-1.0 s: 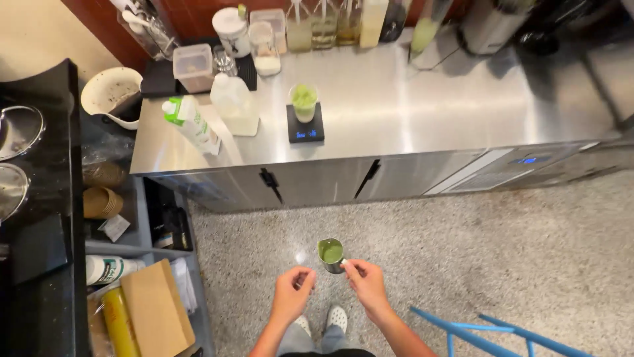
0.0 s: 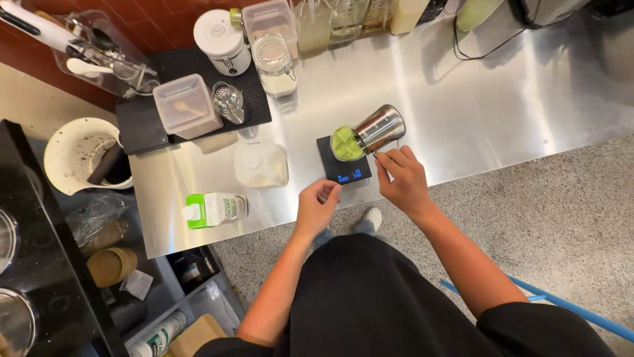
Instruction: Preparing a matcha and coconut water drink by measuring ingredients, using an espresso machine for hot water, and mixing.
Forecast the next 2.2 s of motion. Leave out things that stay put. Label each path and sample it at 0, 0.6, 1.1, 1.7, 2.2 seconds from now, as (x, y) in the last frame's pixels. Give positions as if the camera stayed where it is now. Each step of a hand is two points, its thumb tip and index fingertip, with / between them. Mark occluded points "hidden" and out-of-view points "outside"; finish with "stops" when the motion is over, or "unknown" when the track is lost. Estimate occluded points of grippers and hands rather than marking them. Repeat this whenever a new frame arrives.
small stainless steel pitcher: (380, 129) (366, 125) (375, 125) (395, 146) (401, 136)
left hand: (339, 188)/(339, 191) (337, 179)/(336, 181) (337, 173)/(338, 177) (338, 177)/(338, 180) (339, 190)/(334, 198)
right hand: (378, 162)/(377, 155) (379, 162)/(370, 153) (379, 156)/(377, 150) (401, 163)/(398, 161) (389, 179)/(400, 169)

